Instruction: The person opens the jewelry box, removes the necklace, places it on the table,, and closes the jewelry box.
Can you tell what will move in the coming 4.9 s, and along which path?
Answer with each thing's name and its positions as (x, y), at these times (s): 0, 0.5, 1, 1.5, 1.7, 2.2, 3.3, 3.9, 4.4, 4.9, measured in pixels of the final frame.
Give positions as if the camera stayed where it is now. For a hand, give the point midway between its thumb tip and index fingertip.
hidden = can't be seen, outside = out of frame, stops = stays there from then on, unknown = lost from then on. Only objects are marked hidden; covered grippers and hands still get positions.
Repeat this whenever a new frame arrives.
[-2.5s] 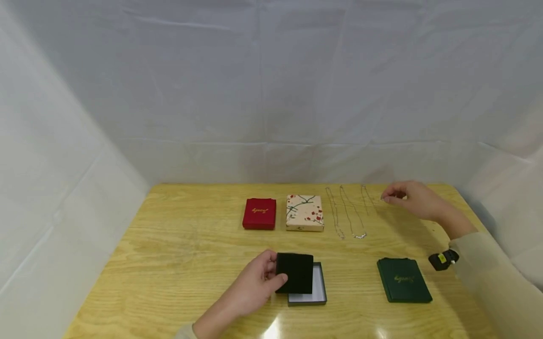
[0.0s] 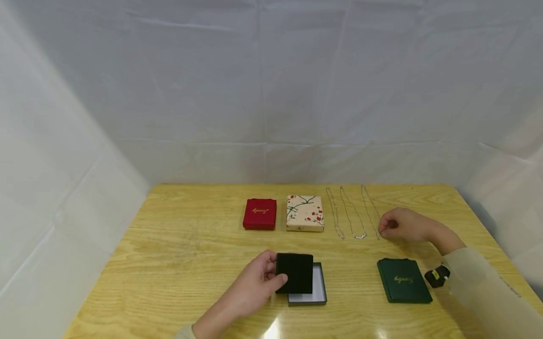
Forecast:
black square foam insert: (294, 273) (295, 272) (296, 269) (296, 268) (297, 267) (299, 266) (306, 269) (312, 272) (319, 276) (321, 279)
left hand: (277, 264) (278, 263) (279, 262) (279, 259) (278, 258) (281, 257) (285, 259) (282, 263) (285, 272) (285, 276)
right hand: (369, 232) (371, 228) (359, 227) (340, 236) (331, 241) (315, 256) (302, 268) (310, 272) (315, 277) (316, 279)

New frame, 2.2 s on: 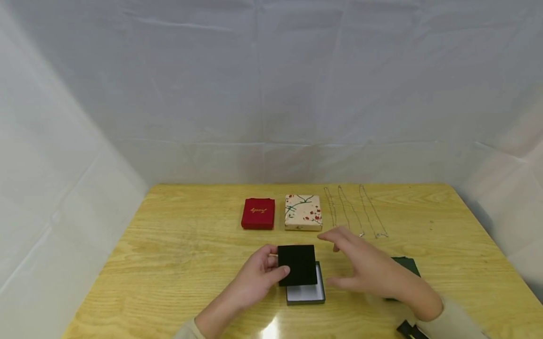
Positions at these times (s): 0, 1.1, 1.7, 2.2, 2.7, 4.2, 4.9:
black square foam insert: (297, 265) (304, 268) (311, 270) (317, 275) (320, 277) (309, 280) (305, 281)
left hand: (280, 256) (283, 258) (280, 262) (283, 271) (283, 275) stops
right hand: (314, 255) (300, 267) (308, 271) (313, 275) (315, 277) (305, 282) (301, 285)

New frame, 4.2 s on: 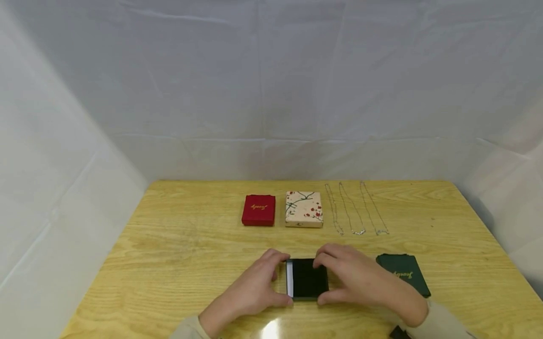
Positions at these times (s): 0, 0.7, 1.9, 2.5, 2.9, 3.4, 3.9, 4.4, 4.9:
right hand: (306, 280) (302, 282) (302, 278) (302, 277) (304, 273) (320, 264) (344, 259) (369, 263) (383, 271)

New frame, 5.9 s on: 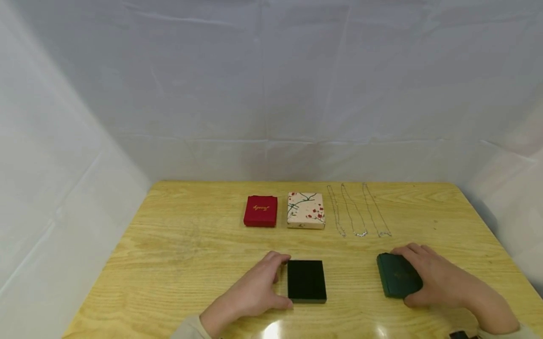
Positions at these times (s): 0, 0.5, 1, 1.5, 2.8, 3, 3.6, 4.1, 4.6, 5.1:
green jewelry box lid with gold lettering: (401, 275) (390, 268) (364, 263) (341, 265) (302, 275) stops
right hand: (384, 273) (369, 264) (348, 259) (327, 260) (295, 272) (294, 273) (294, 273) (293, 274) (302, 271) (305, 271)

